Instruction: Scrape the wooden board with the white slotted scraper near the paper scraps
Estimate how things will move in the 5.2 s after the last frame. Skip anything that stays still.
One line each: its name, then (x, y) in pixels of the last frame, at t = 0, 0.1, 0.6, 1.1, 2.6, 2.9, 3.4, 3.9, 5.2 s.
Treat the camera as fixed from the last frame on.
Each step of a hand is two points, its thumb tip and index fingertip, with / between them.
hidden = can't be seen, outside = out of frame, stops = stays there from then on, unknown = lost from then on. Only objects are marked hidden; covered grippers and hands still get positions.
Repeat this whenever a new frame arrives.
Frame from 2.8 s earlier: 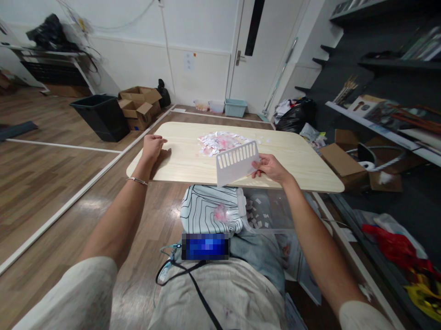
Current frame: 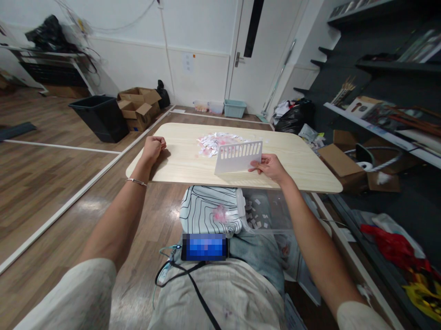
white slotted scraper: (238, 158) (239, 159) (238, 161) (247, 148) (247, 153) (250, 155) (253, 153) stops
right hand: (247, 162)/(248, 163) (247, 164)/(248, 164) (247, 166)/(248, 166) (252, 156)/(252, 157) (257, 151)/(256, 150) (259, 149)/(259, 152) (262, 148)/(265, 153) stops

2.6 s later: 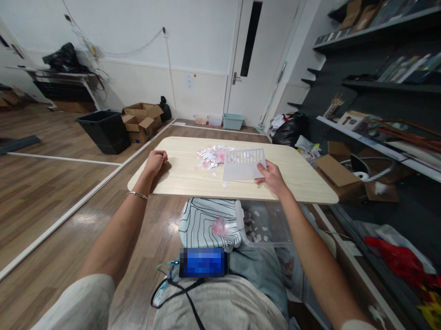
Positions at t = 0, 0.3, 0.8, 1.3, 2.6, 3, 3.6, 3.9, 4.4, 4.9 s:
white slotted scraper: (245, 165) (247, 168) (250, 165) (253, 163) (251, 165) (252, 164) (248, 167) (256, 169) (266, 167) (263, 174)
right hand: (254, 163)/(253, 162) (255, 162)/(256, 164) (258, 160)/(261, 165) (261, 159)/(263, 164) (261, 161)/(264, 166) (262, 161)/(264, 166) (258, 162)/(260, 167) (264, 165)/(265, 168) (275, 164)/(276, 167) (270, 170)/(272, 171)

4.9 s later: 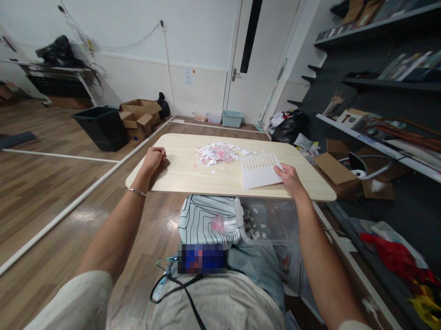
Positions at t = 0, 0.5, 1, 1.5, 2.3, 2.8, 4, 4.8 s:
white slotted scraper: (262, 171) (262, 174) (262, 176) (261, 175) (257, 168) (262, 168) (257, 163) (256, 167)
left hand: (163, 158)/(160, 157) (163, 158)/(159, 157) (162, 158)/(159, 156) (162, 157)/(158, 155) (163, 156)/(156, 152) (163, 156)/(158, 153) (159, 144)/(149, 148) (166, 147)/(154, 152)
right hand: (269, 167)/(270, 169) (270, 169)/(271, 170) (270, 169)/(271, 171) (269, 169)/(270, 170) (265, 168)/(268, 171) (272, 166)/(279, 172) (267, 170)/(267, 172) (266, 172)/(267, 179)

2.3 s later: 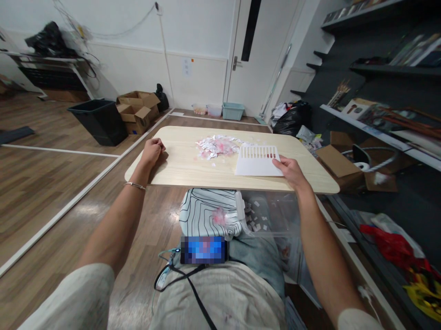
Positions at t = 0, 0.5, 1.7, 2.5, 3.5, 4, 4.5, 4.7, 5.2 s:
white slotted scraper: (259, 161) (265, 161) (259, 156) (258, 159) (256, 165) (255, 160) (253, 162) (253, 163) (245, 161)
left hand: (163, 150)/(155, 145) (163, 149)/(158, 146) (158, 137)/(148, 141) (165, 140)/(154, 145) stops
right hand: (268, 161)/(270, 164) (274, 159)/(282, 165) (269, 163)/(270, 165) (269, 165)/(269, 172) (269, 169)/(271, 176) (267, 167)/(269, 172) (261, 169)/(268, 173) (261, 169)/(271, 175) (253, 169)/(261, 176)

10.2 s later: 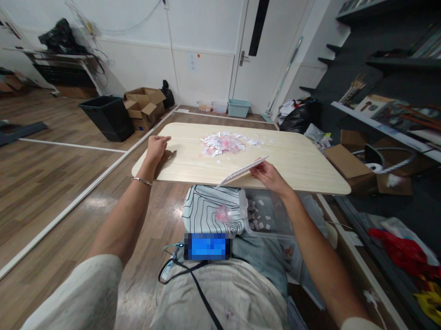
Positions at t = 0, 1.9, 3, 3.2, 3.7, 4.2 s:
white slotted scraper: (241, 171) (262, 159) (254, 166) stops
right hand: (246, 169)/(251, 169) (264, 158)/(271, 161) (256, 166)/(265, 166) (257, 165)/(265, 166) (259, 168)/(262, 166) (257, 168)/(260, 166)

